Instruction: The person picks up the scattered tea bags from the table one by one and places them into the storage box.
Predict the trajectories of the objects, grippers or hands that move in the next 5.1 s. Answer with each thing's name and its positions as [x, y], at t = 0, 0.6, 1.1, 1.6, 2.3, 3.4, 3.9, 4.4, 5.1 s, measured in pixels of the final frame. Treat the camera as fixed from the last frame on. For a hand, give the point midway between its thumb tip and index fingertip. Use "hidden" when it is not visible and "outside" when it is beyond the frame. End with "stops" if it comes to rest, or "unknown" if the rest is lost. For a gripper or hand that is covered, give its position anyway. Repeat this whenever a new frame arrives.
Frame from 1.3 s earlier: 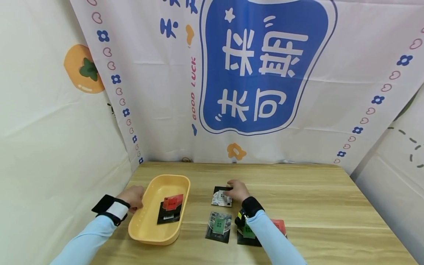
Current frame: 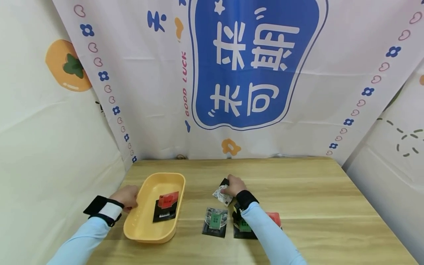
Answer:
white and black tea bag: [224, 193] [228, 184] [226, 182] [220, 180] [211, 181] [200, 182] [195, 183] [187, 184] [181, 188]
right hand: [218, 187] [224, 182] [222, 180] [216, 177] [209, 178] [198, 178] [194, 179] [186, 180] [178, 184]

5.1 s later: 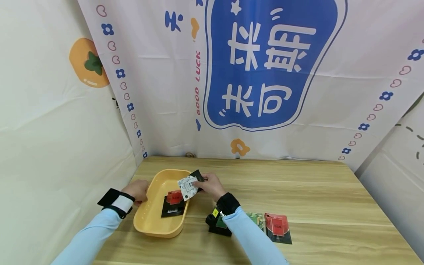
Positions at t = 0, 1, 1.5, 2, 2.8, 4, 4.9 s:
white and black tea bag: [191, 185] [183, 187] [181, 190] [178, 198] [170, 206] stops
right hand: [188, 181] [180, 184] [178, 186] [176, 186] [188, 181] [253, 204] [270, 218]

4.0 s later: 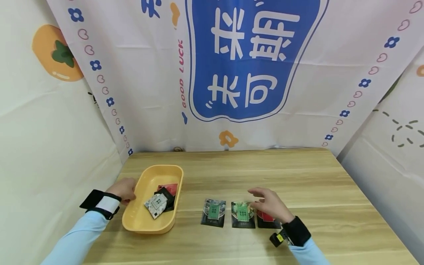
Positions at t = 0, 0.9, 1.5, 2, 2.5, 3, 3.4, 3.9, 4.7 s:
red and black tea bag: [266, 217] [267, 214] [267, 214] [270, 210] [264, 196] [256, 192] [247, 191] [238, 191] [217, 185]
right hand: [243, 196] [259, 208] [259, 210] [263, 205] [263, 190] [254, 188] [246, 186] [236, 185] [216, 179]

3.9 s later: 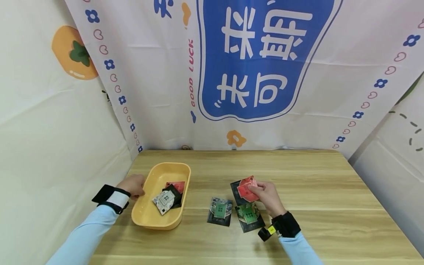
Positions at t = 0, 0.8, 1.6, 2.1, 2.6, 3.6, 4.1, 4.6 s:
red and black tea bag: [245, 191] [224, 184] [211, 182] [202, 182] [195, 181] [178, 188] [174, 189] [163, 197]
right hand: [243, 185] [223, 178] [211, 176] [202, 176] [195, 175] [177, 182] [173, 183] [178, 179]

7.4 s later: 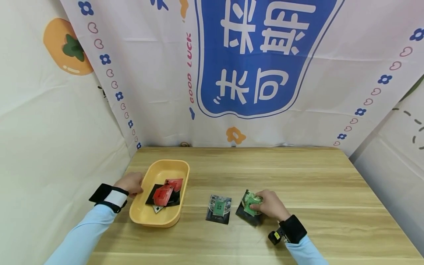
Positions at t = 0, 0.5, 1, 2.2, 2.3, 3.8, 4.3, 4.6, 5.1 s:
light green and black tea bag: [250, 207] [249, 190] [243, 186] [226, 183] [226, 183] [204, 183] [201, 182] [197, 183] [188, 183]
right hand: [245, 205] [244, 191] [239, 186] [223, 184] [223, 184] [203, 185] [199, 184] [196, 183] [186, 184]

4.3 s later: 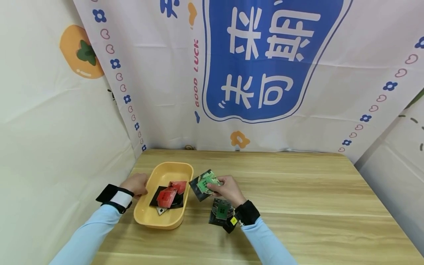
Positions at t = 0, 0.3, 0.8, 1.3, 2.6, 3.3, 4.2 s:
light green and black tea bag: [205, 185] [201, 185] [192, 185] [187, 188] [175, 192] [163, 210] [163, 210]
right hand: [203, 186] [200, 185] [190, 186] [186, 188] [176, 193] [188, 180] [219, 200]

